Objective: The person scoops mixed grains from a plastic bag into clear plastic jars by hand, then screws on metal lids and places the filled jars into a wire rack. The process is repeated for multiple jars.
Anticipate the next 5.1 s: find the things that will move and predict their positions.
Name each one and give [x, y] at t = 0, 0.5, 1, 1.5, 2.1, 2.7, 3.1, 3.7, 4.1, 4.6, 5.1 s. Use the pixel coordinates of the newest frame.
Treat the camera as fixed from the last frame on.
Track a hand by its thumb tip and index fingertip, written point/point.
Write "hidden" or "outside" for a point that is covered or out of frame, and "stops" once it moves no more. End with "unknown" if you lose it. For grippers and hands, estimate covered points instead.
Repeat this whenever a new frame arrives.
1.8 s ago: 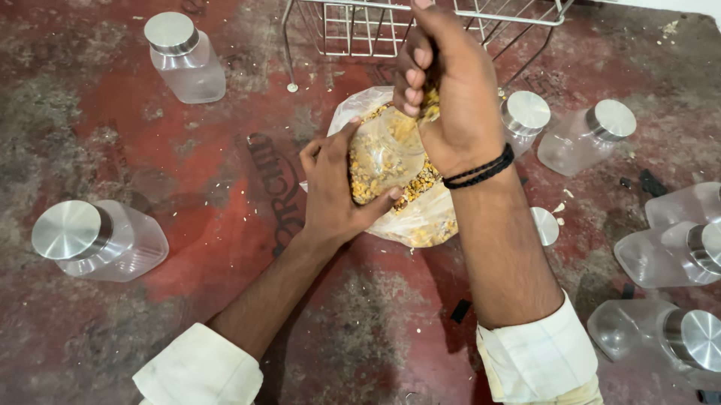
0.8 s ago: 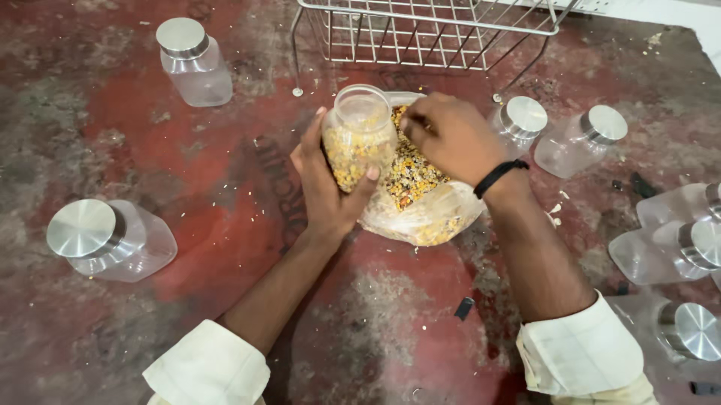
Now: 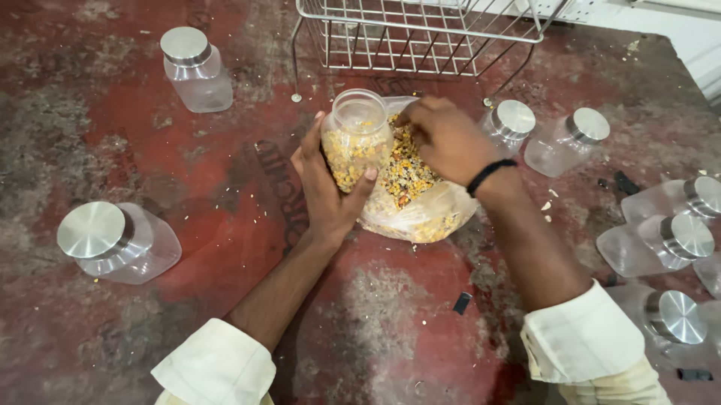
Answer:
clear plastic jar with grains: [356, 141] [357, 140] [361, 142] [370, 143] [389, 151] stops
left hand: [376, 169]/[319, 120] [377, 169]/[318, 119] [380, 171]/[322, 121] [387, 173]/[333, 119] [400, 188]/[357, 124] stops
right hand: [423, 136]/[405, 122] [387, 163]/[380, 141] [394, 96]/[402, 120] [413, 75]/[425, 100] outside/[472, 46] [431, 12]/[434, 59] [430, 14]/[430, 61] [428, 14]/[426, 59] [426, 16]/[423, 62] stops

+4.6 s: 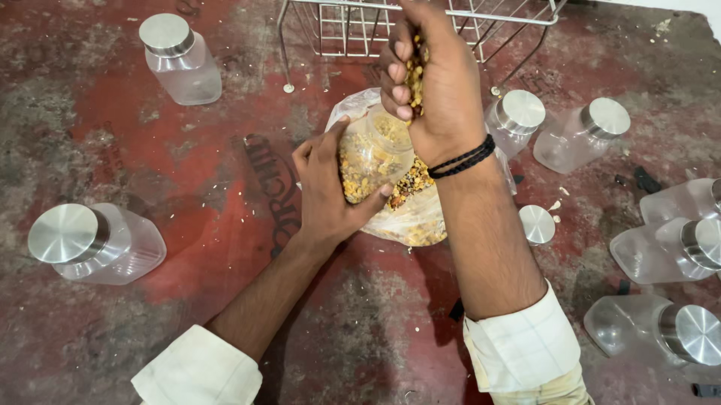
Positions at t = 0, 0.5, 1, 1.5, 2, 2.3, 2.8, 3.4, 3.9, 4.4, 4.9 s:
clear plastic jar with grains: [375, 153] [375, 153] [375, 153] [374, 154] [343, 138] [332, 135] [334, 134] [332, 137] [337, 138] [340, 139] [369, 152]
left hand: [388, 188]/[343, 122] [389, 188]/[342, 121] [388, 187]/[342, 121] [389, 189]/[342, 123] [359, 168]/[301, 113] [350, 163]/[291, 114] [353, 163]/[292, 112] [352, 164]/[291, 114] [354, 166]/[294, 116] [359, 167]/[298, 117] [380, 190]/[333, 124]
right hand: [417, 0]/[410, 56] [417, 1]/[411, 57] [414, 1]/[407, 50] [407, 6]/[421, 66] [384, 89]/[386, 103] [413, 168]/[390, 133] [423, 175]/[397, 134] [370, 169]/[371, 140] [374, 144]/[382, 136] [400, 70]/[412, 99] outside/[474, 36]

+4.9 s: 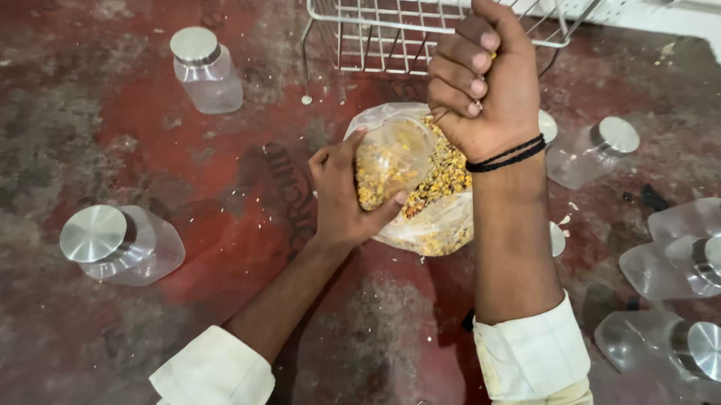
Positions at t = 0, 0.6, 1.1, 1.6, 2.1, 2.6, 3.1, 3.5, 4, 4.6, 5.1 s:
clear plastic jar with grains: [392, 161] [400, 166] [399, 166] [400, 166] [384, 160] [374, 153] [374, 153] [375, 154] [375, 154] [391, 160] [397, 165]
left hand: [401, 198]/[360, 133] [408, 205]/[368, 137] [408, 205]/[369, 138] [410, 205]/[367, 139] [395, 193]/[349, 133] [387, 182]/[335, 127] [387, 182]/[337, 129] [388, 184]/[338, 130] [389, 183]/[339, 130] [403, 194]/[357, 132] [408, 197]/[365, 135]
right hand: [480, 2]/[501, 55] [474, 7]/[478, 50] [477, 5]/[478, 51] [468, 4]/[467, 56] [485, 5]/[493, 67] [430, 149]/[428, 126] [419, 134]/[418, 121] [411, 174]/[405, 149] [404, 144]/[403, 150] [437, 51]/[450, 79] [465, 18]/[472, 50]

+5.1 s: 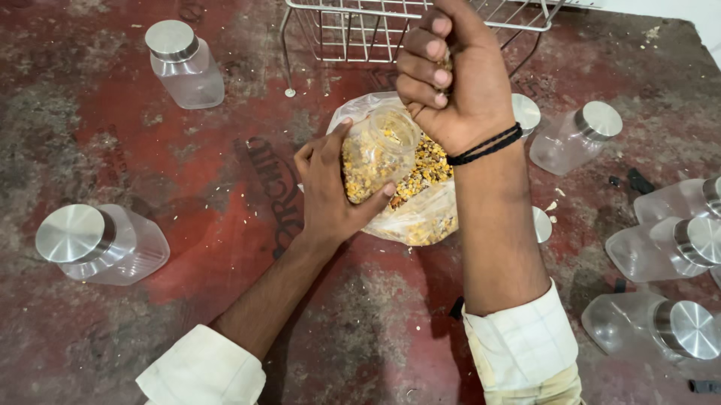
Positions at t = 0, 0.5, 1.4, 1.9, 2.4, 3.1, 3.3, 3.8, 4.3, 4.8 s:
clear plastic jar with grains: [379, 154] [379, 153] [380, 154] [367, 147] [334, 132] [333, 131] [334, 132] [337, 134] [349, 136] [382, 153]
left hand: [392, 187]/[345, 124] [391, 188]/[345, 123] [392, 187]/[346, 123] [381, 178]/[331, 120] [345, 163]/[294, 113] [347, 159]/[292, 111] [349, 159]/[294, 112] [351, 161]/[297, 113] [367, 165]/[309, 111] [394, 193]/[347, 125]
right hand: outside/[449, 31] outside/[429, 31] [416, 2]/[431, 58] [416, 10]/[436, 56] [386, 133]/[378, 118] [376, 174]/[370, 151] [376, 167]/[376, 151] [371, 132]/[380, 131] [402, 46]/[423, 76] outside/[465, 39]

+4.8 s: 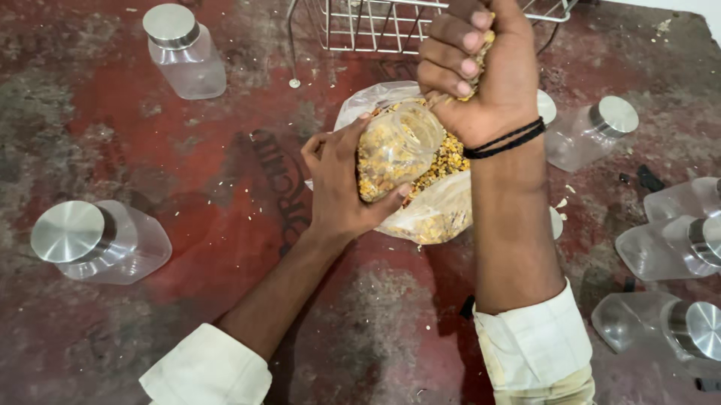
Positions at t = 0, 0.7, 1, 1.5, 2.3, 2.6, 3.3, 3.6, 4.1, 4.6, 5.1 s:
clear plastic jar with grains: [398, 150] [397, 151] [399, 151] [397, 152] [399, 153] [364, 135] [364, 137] [367, 141] [361, 140] [406, 144] [445, 203]
round metal jar lid: [555, 223] [555, 223] [555, 223] [555, 223] [555, 223] [555, 223] [555, 223] [555, 223] [534, 227] [554, 182] [541, 216]
left hand: [408, 191]/[362, 120] [406, 189]/[363, 118] [407, 189]/[364, 121] [409, 189]/[368, 120] [407, 189]/[367, 121] [370, 167]/[328, 109] [375, 168]/[324, 110] [377, 175]/[326, 112] [371, 174]/[322, 115] [414, 180]/[364, 118] [446, 242]/[413, 163]
right hand: outside/[491, 33] outside/[469, 29] outside/[461, 37] outside/[463, 42] [436, 10]/[453, 65] [455, 19]/[463, 63] [408, 155]/[411, 112] [453, 164]/[480, 108] [518, 232]/[540, 194] [526, 195]/[550, 162] [509, 251]/[543, 195]

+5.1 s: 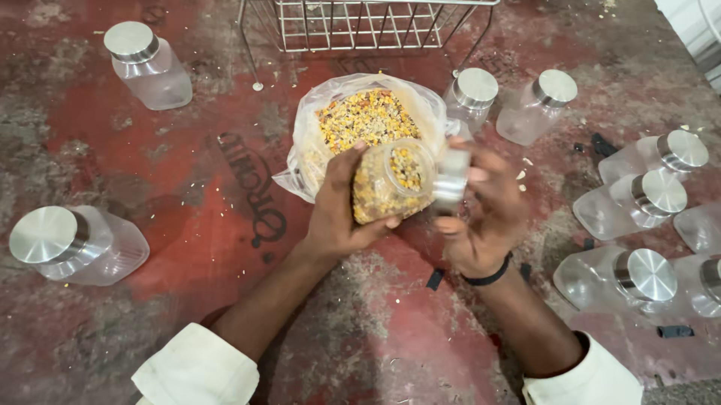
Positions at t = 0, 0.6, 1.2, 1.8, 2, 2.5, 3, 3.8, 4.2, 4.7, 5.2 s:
clear plastic jar with grains: [392, 181] [388, 189] [391, 183] [384, 180] [376, 177] [379, 178] [390, 184] [393, 195] [403, 218] [361, 110] outside
round metal jar lid: [452, 177] [416, 175] [405, 162] [391, 158] [380, 149] [385, 152] [402, 167] [422, 185] [446, 220] [371, 70] outside
left hand: [399, 219]/[356, 146] [401, 230]/[363, 153] [396, 219]/[353, 144] [390, 214]/[344, 140] [382, 206]/[335, 136] [386, 208]/[338, 138] [398, 220]/[353, 147] [412, 238]/[376, 158] [424, 249]/[413, 181] [384, 148]/[323, 59] [277, 7]/outside
right hand: [437, 215]/[462, 160] [415, 211]/[426, 163] [415, 220]/[439, 150] [409, 231]/[448, 142] [385, 240]/[426, 166] [391, 239]/[442, 166] [400, 240]/[457, 156] [407, 220]/[436, 152] [420, 234]/[445, 179] [355, 129]/[396, 36] outside

